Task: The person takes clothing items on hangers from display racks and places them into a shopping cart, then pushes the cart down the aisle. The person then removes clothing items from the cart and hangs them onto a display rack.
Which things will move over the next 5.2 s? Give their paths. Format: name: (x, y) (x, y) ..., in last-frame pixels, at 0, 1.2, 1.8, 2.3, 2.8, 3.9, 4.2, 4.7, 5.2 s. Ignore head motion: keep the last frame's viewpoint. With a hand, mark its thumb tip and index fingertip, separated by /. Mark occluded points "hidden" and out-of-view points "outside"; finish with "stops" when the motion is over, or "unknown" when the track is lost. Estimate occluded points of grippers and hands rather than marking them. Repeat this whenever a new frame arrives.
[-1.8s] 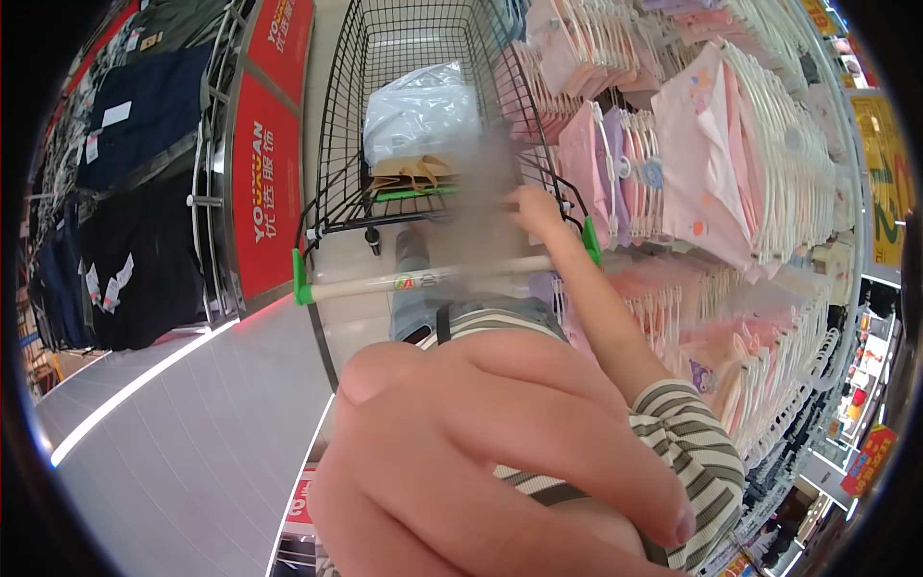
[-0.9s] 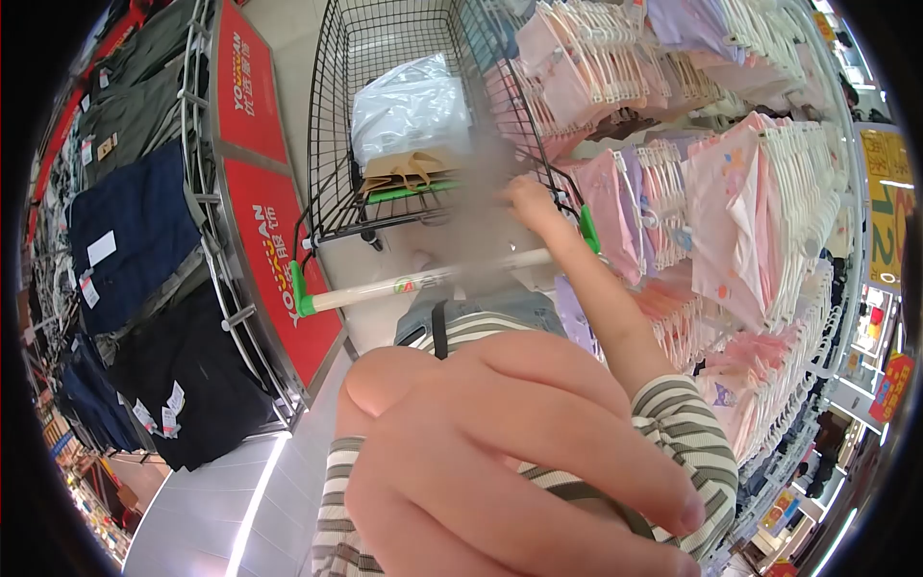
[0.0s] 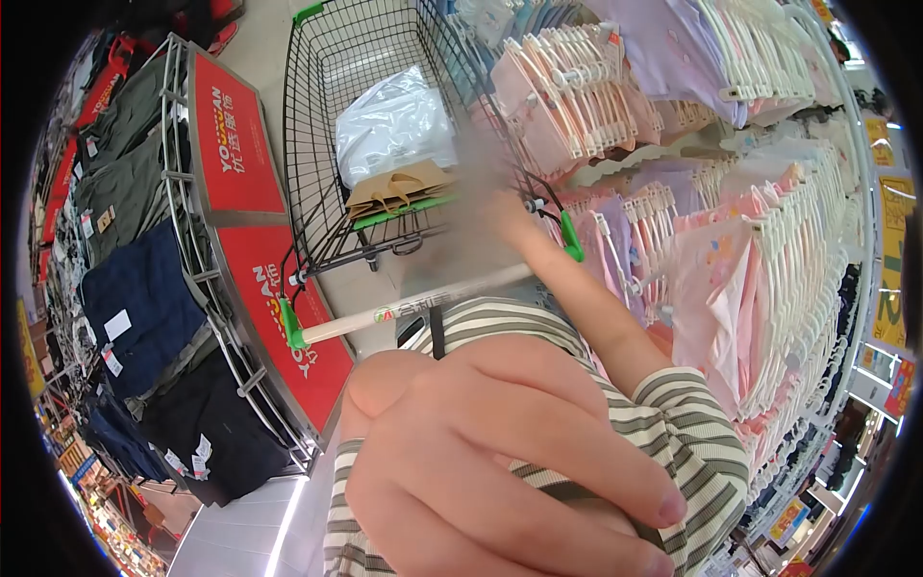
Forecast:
black wire shopping cart with green corners: (397, 133) (389, 114) (385, 107) (387, 110) (389, 109) (379, 119) (375, 114) (381, 120) (390, 118)
bunch of pink underwear on white hangers: (522, 101) (522, 101) (527, 84) (535, 91) (534, 91) (371, 57) (350, 59) (385, 94) (382, 72)
left hand: (463, 483)/(456, 524) (347, 149)/(349, 148) (310, 180)/(306, 176) (315, 184)/(312, 180) (314, 185)/(313, 181) (291, 197)/(288, 197) (297, 198)/(294, 200) (303, 200)/(301, 202) (303, 191)/(291, 170)
right hand: (480, 219)/(479, 212) (455, 168)/(452, 149) (547, 108)/(567, 89) (557, 107)/(572, 102) (557, 118)/(569, 115) (406, 67)/(413, 64) (367, 79)/(375, 78) (382, 111)/(382, 114) (381, 125)/(385, 126)

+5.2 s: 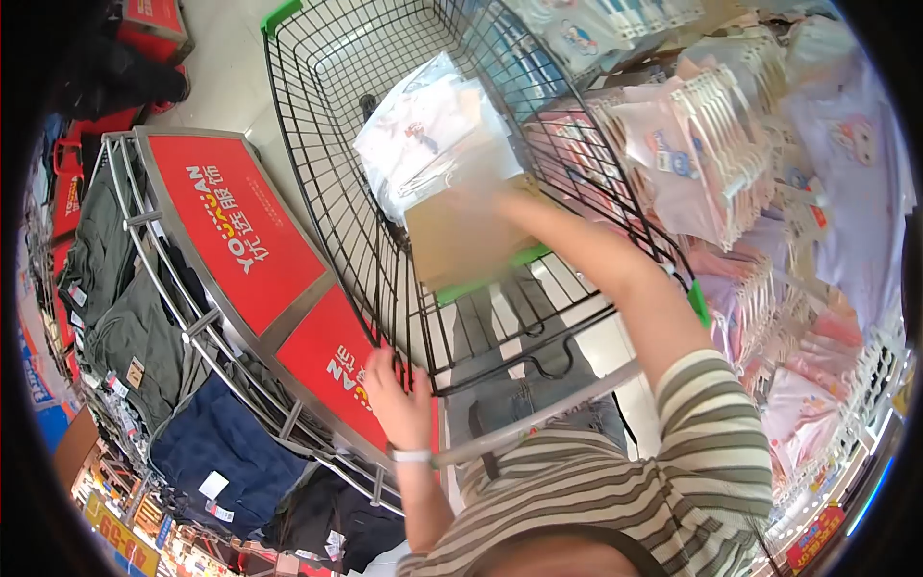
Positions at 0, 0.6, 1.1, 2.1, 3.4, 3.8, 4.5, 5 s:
black wire shopping cart with green corners: (461, 188) (460, 181) (461, 188) (460, 204) (463, 215) (467, 213) (485, 207) (486, 213)
bunch of pink underwear on white hangers: (671, 166) (671, 166) (676, 162) (660, 177) (393, 91) (436, 156) (443, 158) (443, 158)
left hand: (415, 371)/(387, 349) (327, 211)/(328, 214) (326, 220)/(326, 220) (325, 205)/(313, 201) (346, 227)/(328, 221) stops
right hand: (454, 204)/(456, 197) (727, 218)/(733, 207) (720, 182)/(745, 169) (702, 212)/(709, 201) (417, 120)/(418, 122) (398, 158)/(396, 142) (745, 203)/(758, 191) (727, 174)/(737, 165)

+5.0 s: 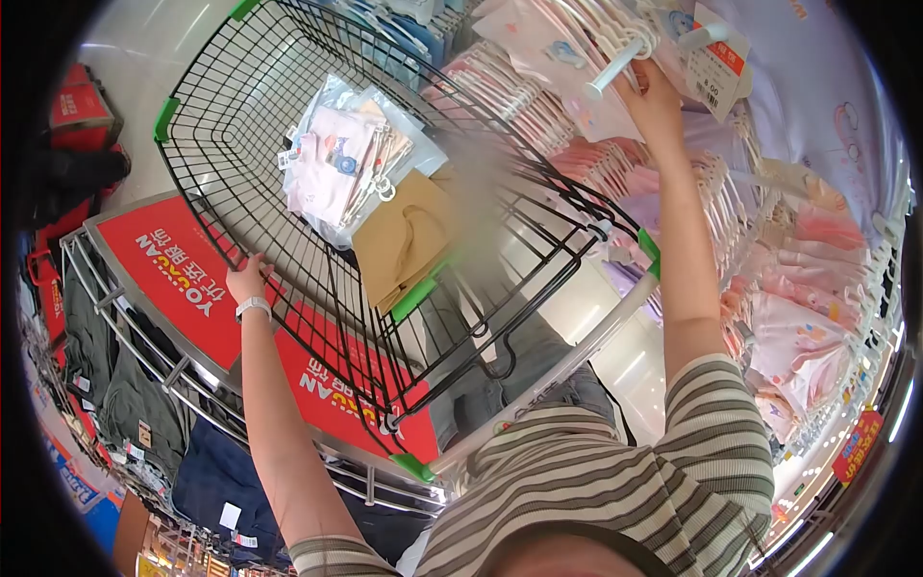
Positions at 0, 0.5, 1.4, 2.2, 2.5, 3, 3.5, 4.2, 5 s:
black wire shopping cart with green corners: (375, 202) (375, 202) (377, 223) (361, 212) (359, 212) (360, 201) (371, 223) (469, 344) (585, 442)
bunch of pink underwear on white hangers: (562, 61) (588, 76) (303, 171) (285, 126) (341, 161) (339, 150) stops
left hand: (255, 255)/(244, 251) (254, 257)/(244, 252) (256, 257)/(250, 254) (252, 249)/(243, 247) (253, 249)/(244, 246) (250, 242)/(239, 240) (409, 345)/(385, 324) (495, 413)/(481, 406) (565, 486)/(560, 486)
right hand: (614, 72)/(629, 59) (626, 92)/(639, 84) (322, 146)/(323, 117) (289, 131)/(286, 137) (263, 201)/(262, 196) (378, 224)/(374, 214) (550, 288)/(547, 253) (589, 326)/(586, 308) (642, 401)/(640, 392)

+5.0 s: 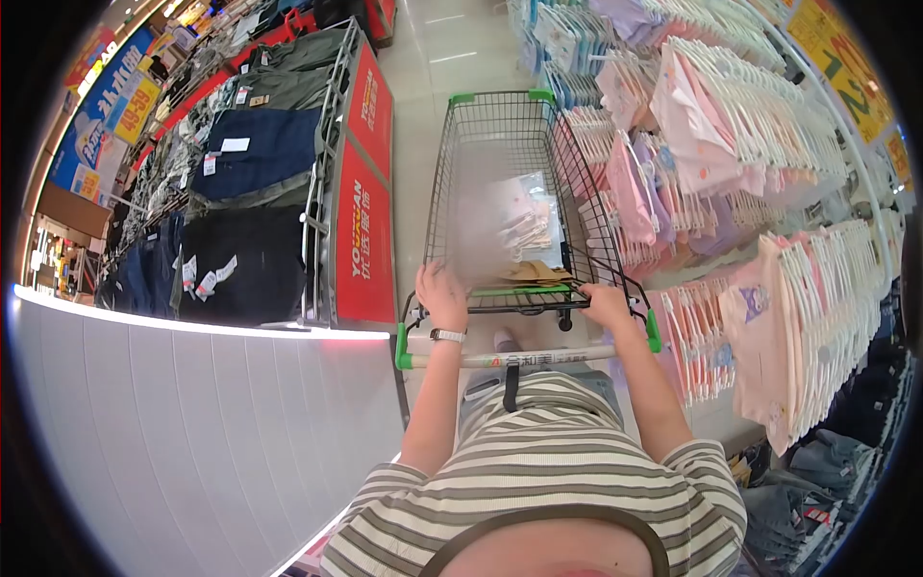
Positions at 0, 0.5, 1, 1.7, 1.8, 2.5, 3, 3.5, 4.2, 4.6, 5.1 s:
black wire shopping cart with green corners: (512, 213) (539, 305) (540, 387) (553, 460) (556, 468) (568, 533) (582, 548) (590, 554) (618, 557) (649, 548) (697, 517)
left hand: (454, 281)/(451, 273) (471, 379)/(468, 380) (519, 473)/(509, 467) (518, 531)/(511, 524) (517, 538)/(511, 531) outside outside outside outside (573, 576)/(569, 569) (627, 542)/(630, 535)
right hand: (580, 309)/(582, 292) (598, 388)/(601, 372) (602, 456)/(606, 445) (593, 520)/(601, 511) (593, 525)/(600, 517) (589, 572)/(594, 564) outside outside outside outside (635, 573)/(641, 568)

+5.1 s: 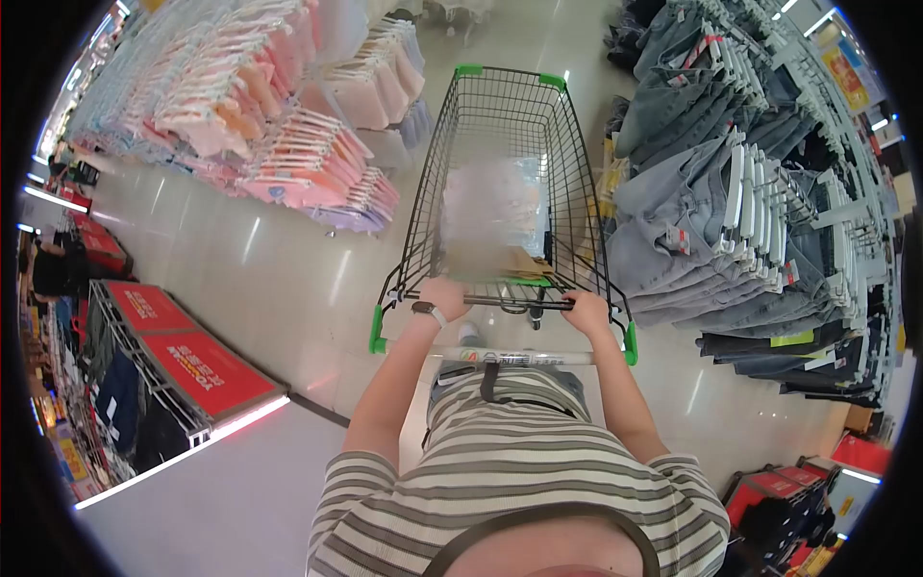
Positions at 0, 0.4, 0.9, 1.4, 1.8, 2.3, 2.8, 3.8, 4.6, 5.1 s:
black wire shopping cart with green corners: (505, 199) (512, 143) (533, 84) (538, 46) (521, 19) outside outside outside outside outside
left hand: (467, 303)/(463, 296) (465, 226)/(461, 222) (486, 151)/(479, 147) (512, 99)/(507, 100) (515, 66)/(510, 66) (505, 39)/(499, 39) (502, 19)/(494, 20) (475, 2)/(468, 5) outside outside
right hand: (565, 310)/(566, 299) (558, 251)/(560, 242) (570, 171)/(571, 168) (585, 113)/(583, 110) (580, 71)/(578, 69) (559, 34)/(556, 32) (539, 9)/(534, 8) outside outside outside

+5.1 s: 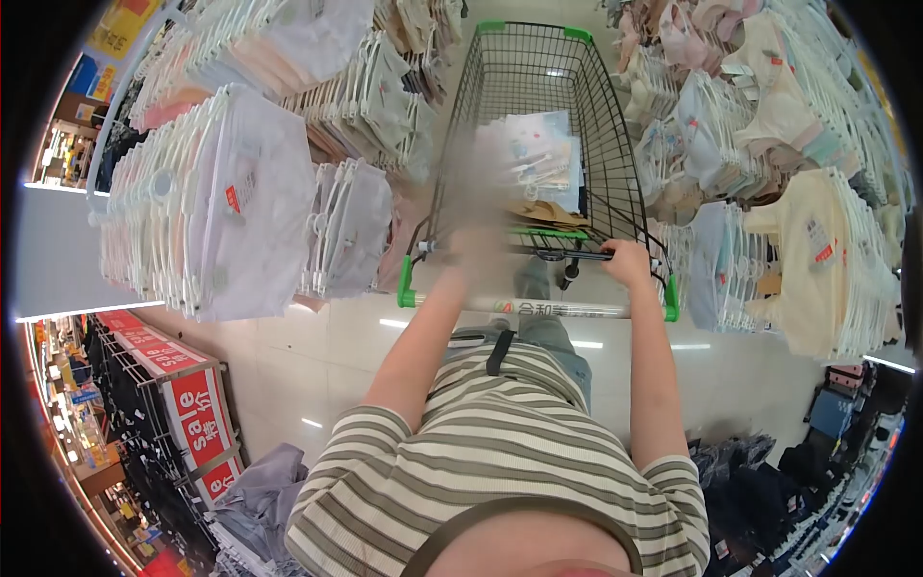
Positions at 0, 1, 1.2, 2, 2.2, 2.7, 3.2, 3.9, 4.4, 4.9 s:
black wire shopping cart with green corners: (537, 156) (545, 81) (541, 76) (527, 48) (520, 40) (508, 31) stops
pale gray-green underwear on white hangers: (404, 127) (404, 127) (404, 127) (404, 127) (404, 127) (404, 127) (404, 127) (391, 119) (395, 108) (400, 102)
left hand: (497, 245)/(491, 245) (542, 181)/(538, 153) (615, 220)/(618, 199) (598, 194)/(601, 193) (568, 166)/(578, 160) (535, 117)/(543, 123) (422, 134)/(416, 140) (367, 102)/(354, 104) (367, 92)/(358, 95) (377, 84)/(369, 87)
right hand: (604, 261)/(604, 251) (614, 175)/(613, 168) (613, 160)/(611, 155) (599, 117)/(598, 113) (597, 108)/(594, 103) (586, 86)/(583, 81) stops

